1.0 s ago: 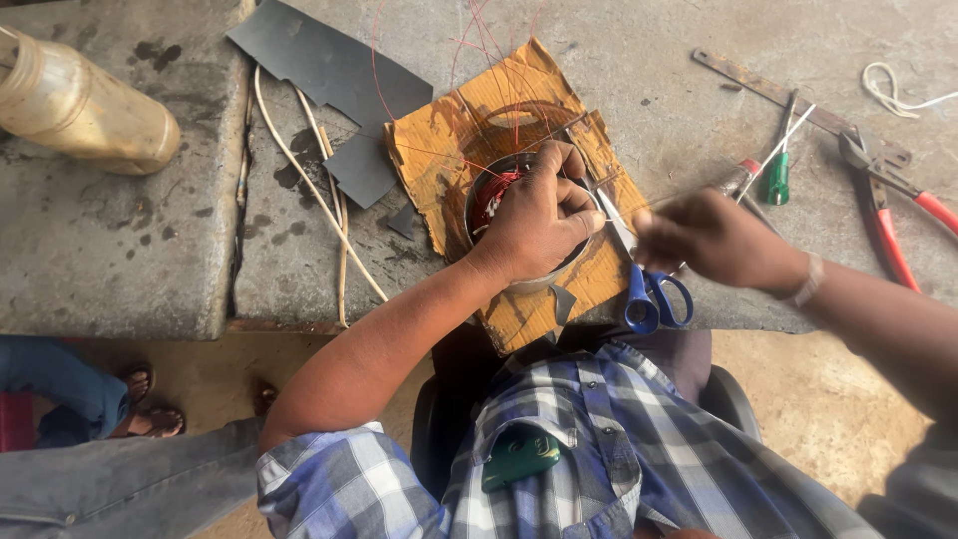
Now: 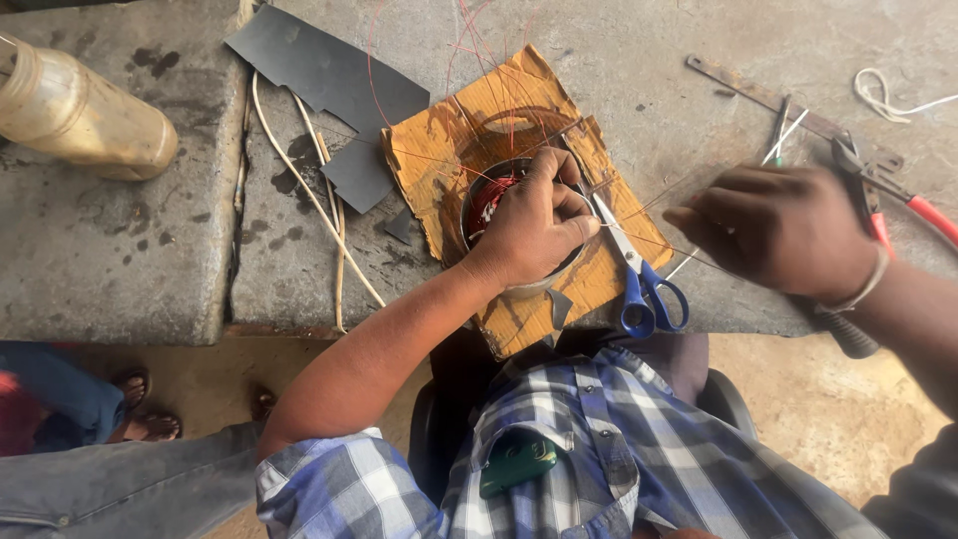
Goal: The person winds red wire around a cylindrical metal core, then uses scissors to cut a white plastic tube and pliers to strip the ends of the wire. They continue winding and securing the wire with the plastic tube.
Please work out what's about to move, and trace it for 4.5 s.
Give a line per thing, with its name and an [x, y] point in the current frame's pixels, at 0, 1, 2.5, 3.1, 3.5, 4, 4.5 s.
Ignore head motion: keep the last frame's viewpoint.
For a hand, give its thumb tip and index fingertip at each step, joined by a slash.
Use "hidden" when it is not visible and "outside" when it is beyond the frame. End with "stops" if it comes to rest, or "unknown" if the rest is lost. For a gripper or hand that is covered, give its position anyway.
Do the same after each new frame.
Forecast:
right hand: [669, 220]/[674, 211] [649, 218]/[629, 209] [658, 224]/[655, 211] [647, 208]/[649, 197] [611, 226]/[610, 218] [632, 222]/[627, 208] [655, 226]/[664, 213]

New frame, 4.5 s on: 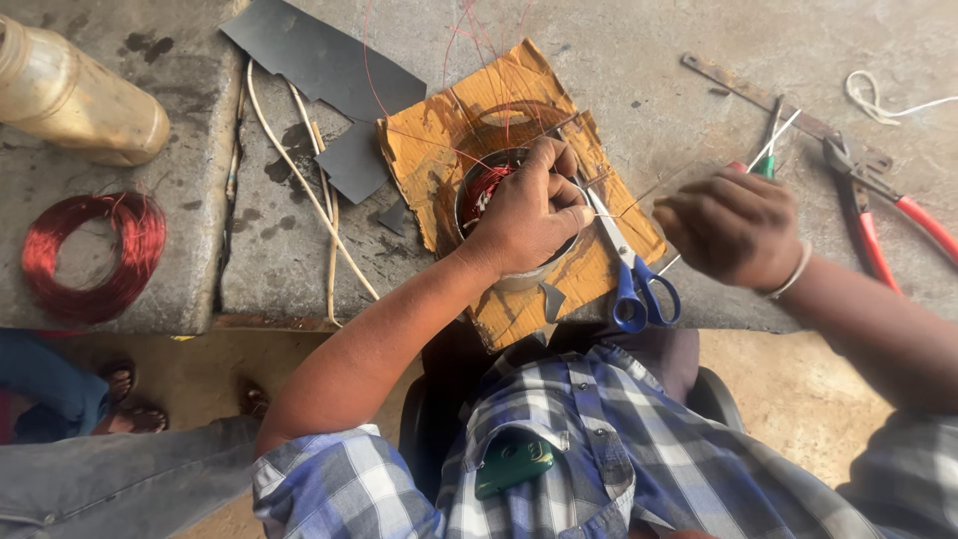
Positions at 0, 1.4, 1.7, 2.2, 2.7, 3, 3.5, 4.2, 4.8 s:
cylindrical metal core with red wire windings: [515, 214] [564, 215] [572, 242] [501, 241] [502, 240] [498, 241] [534, 238] [510, 205] [510, 205]
left hand: [586, 212]/[570, 173] [588, 239]/[599, 218] [579, 228]/[599, 218] [511, 213]/[520, 196] [505, 240]/[505, 227] [497, 241]/[499, 230] [534, 236]/[550, 222] [463, 472]/[549, 434] [446, 468]/[532, 449]
right hand: [652, 215]/[661, 202] [804, 283]/[827, 262] [782, 309]/[803, 293] [823, 333]/[839, 321] [835, 347]/[856, 334] [838, 344]/[856, 335] [828, 342]/[845, 330] [820, 285]/[824, 279] [788, 286]/[785, 282]

